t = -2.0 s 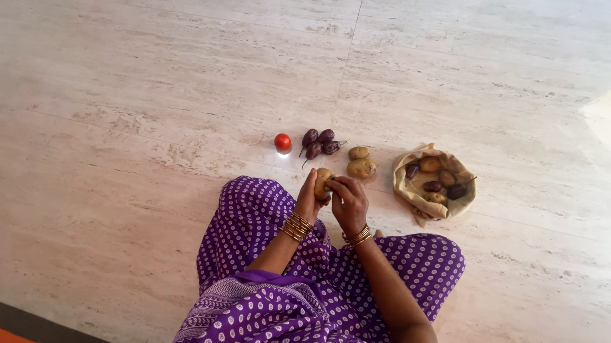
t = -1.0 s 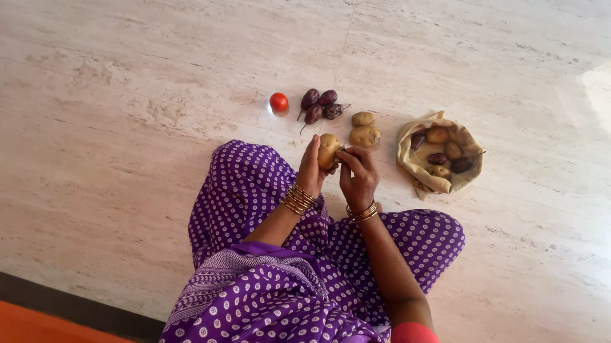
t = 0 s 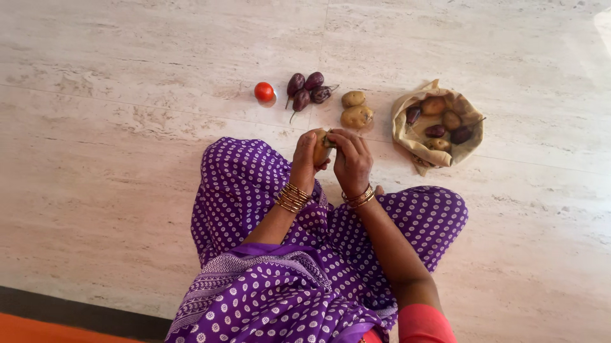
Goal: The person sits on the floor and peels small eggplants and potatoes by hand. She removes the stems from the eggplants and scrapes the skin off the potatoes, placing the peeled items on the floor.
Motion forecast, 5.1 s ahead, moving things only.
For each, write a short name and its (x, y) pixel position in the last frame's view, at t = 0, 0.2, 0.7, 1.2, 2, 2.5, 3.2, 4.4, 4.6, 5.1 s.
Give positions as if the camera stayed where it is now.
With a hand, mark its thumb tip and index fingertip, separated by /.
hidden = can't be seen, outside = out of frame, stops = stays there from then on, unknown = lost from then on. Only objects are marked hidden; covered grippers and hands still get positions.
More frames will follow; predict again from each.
light brown sprouted potato: (321, 147) (324, 149) (321, 153) (320, 152) (316, 152) (313, 141) (315, 139) (321, 144) (320, 142) (313, 134)
left hand: (309, 134)/(319, 134) (313, 136)/(324, 135) (312, 137)/(323, 140) (309, 139)/(319, 141) (302, 135)/(316, 139) (297, 135)/(314, 129) (301, 128)/(311, 127) (308, 125)/(319, 129) (305, 122)/(320, 127) (294, 119)/(310, 118)
right hand: (337, 141)/(332, 135) (342, 142)/(336, 135) (340, 148)/(334, 142) (341, 150)/(335, 142) (337, 148)/(331, 140) (323, 163)/(312, 153) (327, 153)/(318, 146) (340, 137)/(333, 129) (338, 137)/(332, 129) (327, 153)/(317, 145)

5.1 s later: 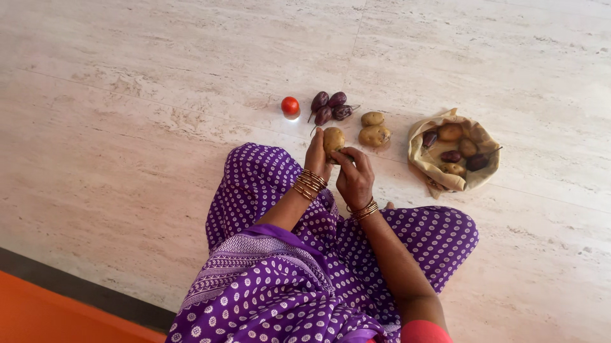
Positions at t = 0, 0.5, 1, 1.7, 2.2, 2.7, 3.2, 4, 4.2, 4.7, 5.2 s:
left hand: (317, 128)/(332, 129) (324, 126)/(335, 132) (329, 125)/(339, 133) (323, 126)/(335, 133) (322, 128)/(335, 136) (333, 130)/(340, 135) (327, 123)/(334, 130) (312, 124)/(330, 127) (312, 124)/(327, 126) stops
right hand: (344, 160)/(336, 151) (349, 155)/(342, 147) (352, 148)/(347, 141) (346, 155)/(340, 147) (346, 152)/(343, 144) (351, 145)/(349, 137) (350, 146)/(348, 138) (347, 150)/(341, 143) (348, 148)/(344, 141) (354, 143)/(352, 137) (352, 148)/(346, 141)

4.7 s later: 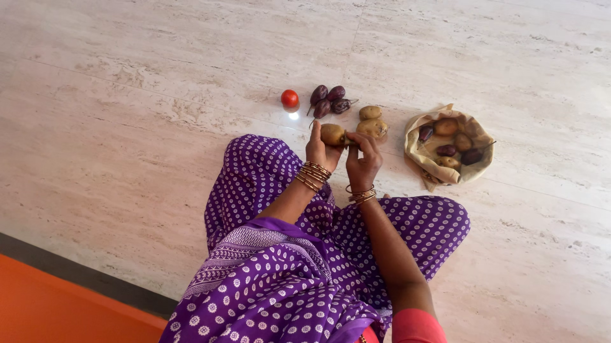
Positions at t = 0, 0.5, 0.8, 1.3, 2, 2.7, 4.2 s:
light brown sprouted potato: (332, 134) (332, 140) (332, 144) (339, 145) (335, 137) (332, 137) (332, 149)
left hand: (314, 122)/(331, 124) (314, 124)/(333, 126) (317, 124)/(328, 128) (332, 126)/(345, 136) (325, 121)/(337, 127) (321, 123)/(332, 128) (324, 135)/(335, 143)
right hand: (351, 141)/(349, 135) (349, 146)/(343, 138) (349, 147)/(344, 137) (359, 140)/(356, 134) (349, 143)/(345, 139) (347, 147)/(341, 144) (346, 149)/(342, 144)

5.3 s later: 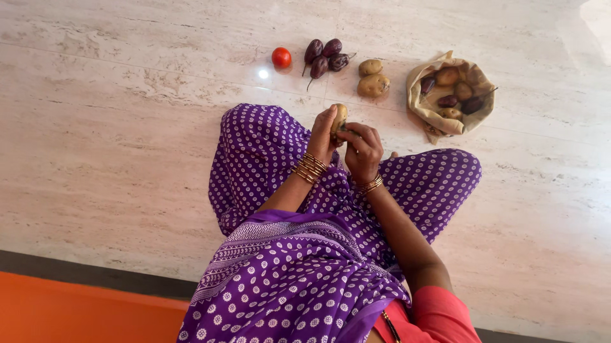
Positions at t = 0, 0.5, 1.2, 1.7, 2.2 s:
right hand: (350, 133)/(342, 131) (359, 122)/(353, 117) (358, 129)/(349, 124) (354, 129)/(346, 123) (356, 122)/(350, 115)

